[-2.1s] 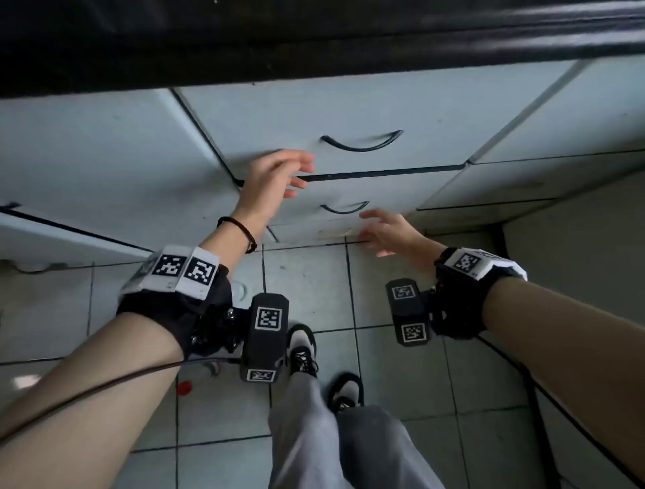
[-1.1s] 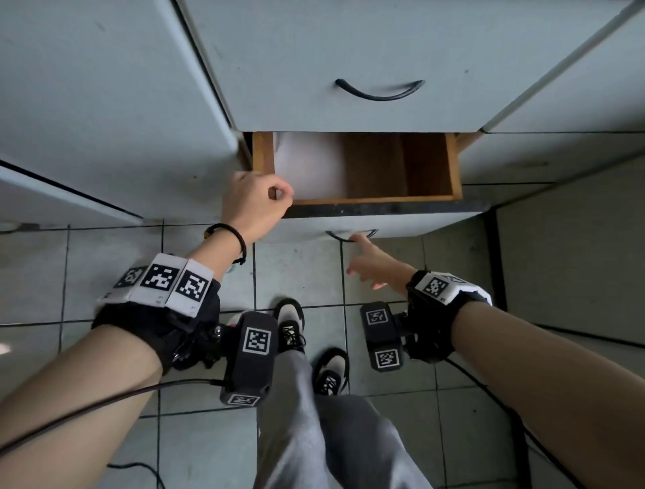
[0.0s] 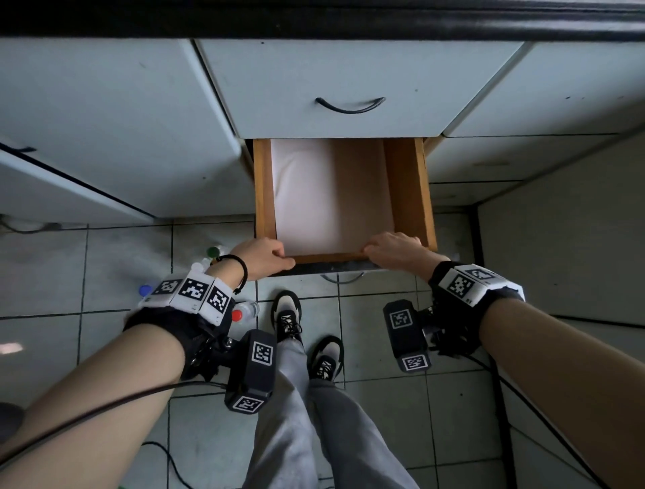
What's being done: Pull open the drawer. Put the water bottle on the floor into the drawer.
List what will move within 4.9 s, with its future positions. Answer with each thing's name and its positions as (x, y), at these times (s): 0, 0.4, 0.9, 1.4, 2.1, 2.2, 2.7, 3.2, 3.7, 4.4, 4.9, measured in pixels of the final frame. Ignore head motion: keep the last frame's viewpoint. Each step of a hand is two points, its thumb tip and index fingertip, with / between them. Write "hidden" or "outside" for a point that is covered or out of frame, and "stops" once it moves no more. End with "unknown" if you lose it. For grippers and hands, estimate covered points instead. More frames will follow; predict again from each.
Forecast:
wooden drawer with white front: (343, 207) (345, 217) (364, 214) stops
red-capped water bottle: hidden hidden (181, 336) (181, 336) (181, 336) (181, 336) (183, 334) (115, 360) outside (265, 200) (291, 246)
red-capped water bottle: (244, 314) (244, 314) (244, 314) (244, 314) (244, 314) (241, 313) (239, 314) (211, 329) (133, 294) (348, 222) (327, 250)
left hand: (295, 260)/(281, 267) (297, 287)/(282, 292) (209, 274)/(216, 282) (101, 329)/(104, 324) (182, 329)/(182, 325) (187, 332)/(186, 326) (185, 348)/(182, 343) (122, 372)/(123, 362) (6, 337)/(26, 313) (282, 180)/(284, 167) (311, 236)/(304, 238)
right hand: (371, 252)/(365, 261) (369, 278)/(366, 289) (289, 257)/(281, 254) (156, 295)/(145, 295) (226, 309)/(228, 304) (230, 313)/(229, 308) (226, 322)/(232, 315) (188, 338)/(199, 323) (87, 292)/(118, 280) (347, 200)/(349, 208) (323, 231)/(328, 228)

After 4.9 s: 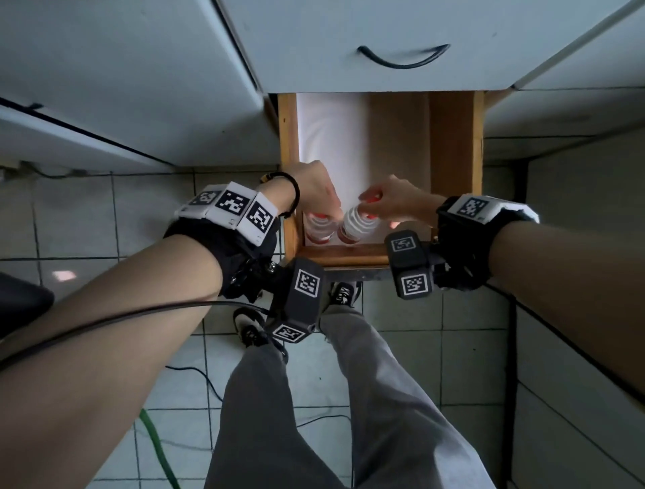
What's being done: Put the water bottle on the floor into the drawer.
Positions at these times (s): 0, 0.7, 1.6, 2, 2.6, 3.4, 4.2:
red-capped water bottle: (321, 226) (316, 193) (316, 206) stops
red-capped water bottle: (358, 223) (348, 190) (342, 198) stops
blue-capped bottle with blue label: (184, 244) (184, 244) (184, 244) (184, 244) (184, 244) (186, 244) (146, 275)
blue-capped bottle with pale label: (221, 259) (221, 259) (221, 259) (221, 259) (221, 259) (218, 261) (187, 267)
left hand: (343, 216)/(335, 216) (337, 177)/(339, 173) (336, 173)/(346, 169) (188, 195)/(199, 193) (132, 279)/(135, 263) (183, 248)/(182, 237) (143, 273)/(138, 269)
right hand: (356, 207)/(361, 200) (353, 177)/(347, 163) (340, 177)/(332, 180) (250, 166)/(241, 166) (187, 263)/(184, 261) (201, 268)/(204, 262) (172, 278)/(167, 274)

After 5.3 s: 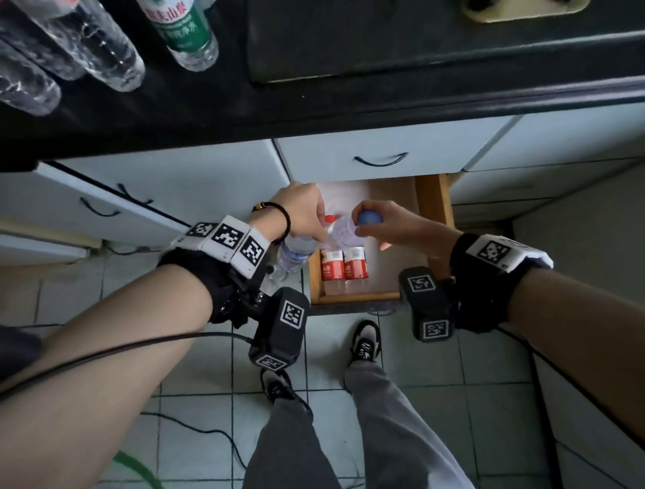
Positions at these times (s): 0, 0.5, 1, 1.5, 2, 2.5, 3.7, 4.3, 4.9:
blue-capped bottle with blue label: (294, 252) (388, 228) (384, 259) (378, 243) (380, 247) (376, 248) (372, 244) stops
blue-capped bottle with pale label: (348, 230) (416, 245) (407, 260) (400, 241) (399, 245) (392, 241) stops
left hand: (328, 239)/(319, 232) (387, 226)/(387, 221) (397, 255)/(391, 253) (372, 216)/(374, 207) (370, 238)/(381, 224) (368, 244)/(377, 231) (215, 262)/(224, 260) (242, 288)/(242, 275) (260, 285)/(261, 279)
right hand: (357, 230)/(353, 226) (411, 241)/(410, 240) (405, 248)/(402, 251) (388, 228)/(391, 220) (399, 238)/(400, 229) (400, 250)/(399, 239) (270, 240)/(254, 237) (270, 278)/(263, 273) (263, 276)/(267, 268)

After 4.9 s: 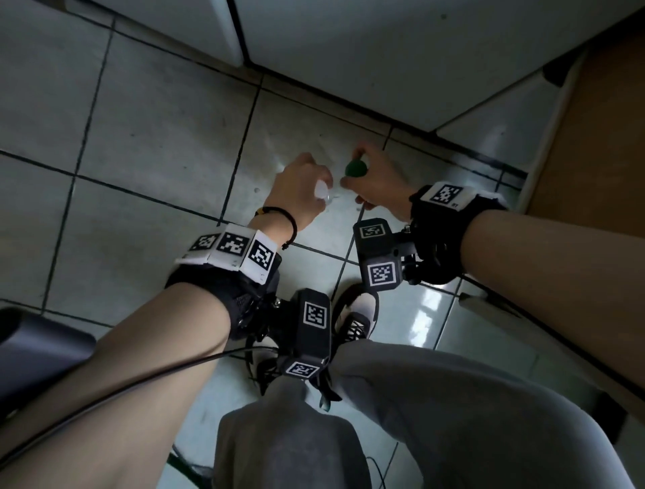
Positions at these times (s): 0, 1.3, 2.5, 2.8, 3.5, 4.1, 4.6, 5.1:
white-capped bottle with red label: (319, 192) hidden outside outside outside outside outside outside
green-capped water bottle: (354, 177) hidden outside outside outside outside outside outside

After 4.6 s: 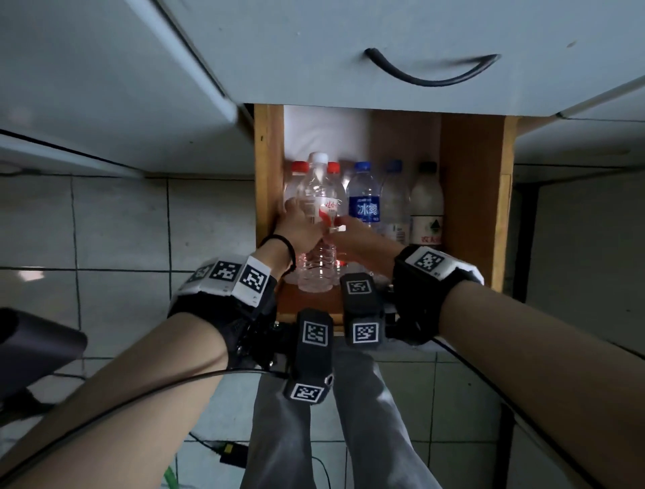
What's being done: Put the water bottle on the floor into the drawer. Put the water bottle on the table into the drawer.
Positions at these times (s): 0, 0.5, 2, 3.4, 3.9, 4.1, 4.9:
white-capped bottle with red label: (317, 224) (301, 220) (316, 243) stops
white-capped bottle with red label: hidden hidden hidden hidden (265, 263) (321, 246) (374, 242)
white-capped bottle with red label: hidden hidden hidden outside (463, 272) (463, 268) (411, 239)
left hand: (331, 219)/(300, 198) (312, 213)/(314, 205) unknown
right hand: (320, 236)/(317, 236) (325, 240)/(314, 219) unknown

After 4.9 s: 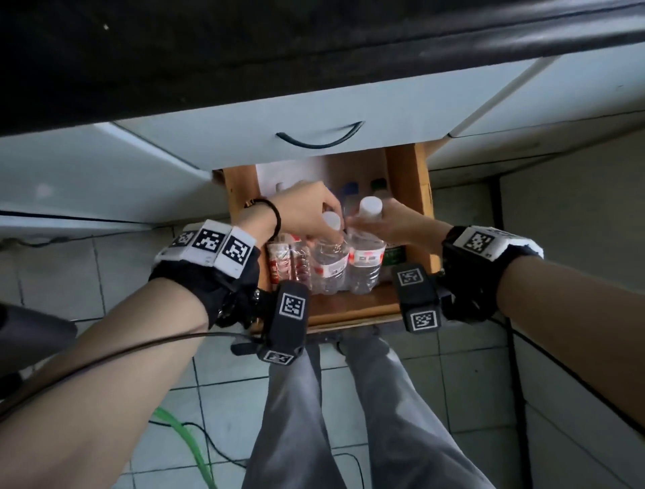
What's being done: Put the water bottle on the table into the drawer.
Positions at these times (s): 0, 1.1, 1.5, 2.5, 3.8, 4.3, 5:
white-capped bottle with red label: (295, 252) (284, 240) (274, 240) (276, 252) stops
white-capped bottle with red label: (329, 255) (319, 243) (307, 246) (307, 246) (315, 252) stops
white-capped bottle with red label: (366, 247) (349, 238) (335, 240) (337, 241) (349, 253) stops
left hand: (343, 241)/(338, 234) (293, 222)/(300, 206) (293, 238)/(290, 207) (317, 251)/(311, 200) outside unknown
right hand: (344, 223)/(352, 229) (342, 223)/(350, 222) (330, 223)/(334, 223) (331, 230)/(338, 225) outside unknown

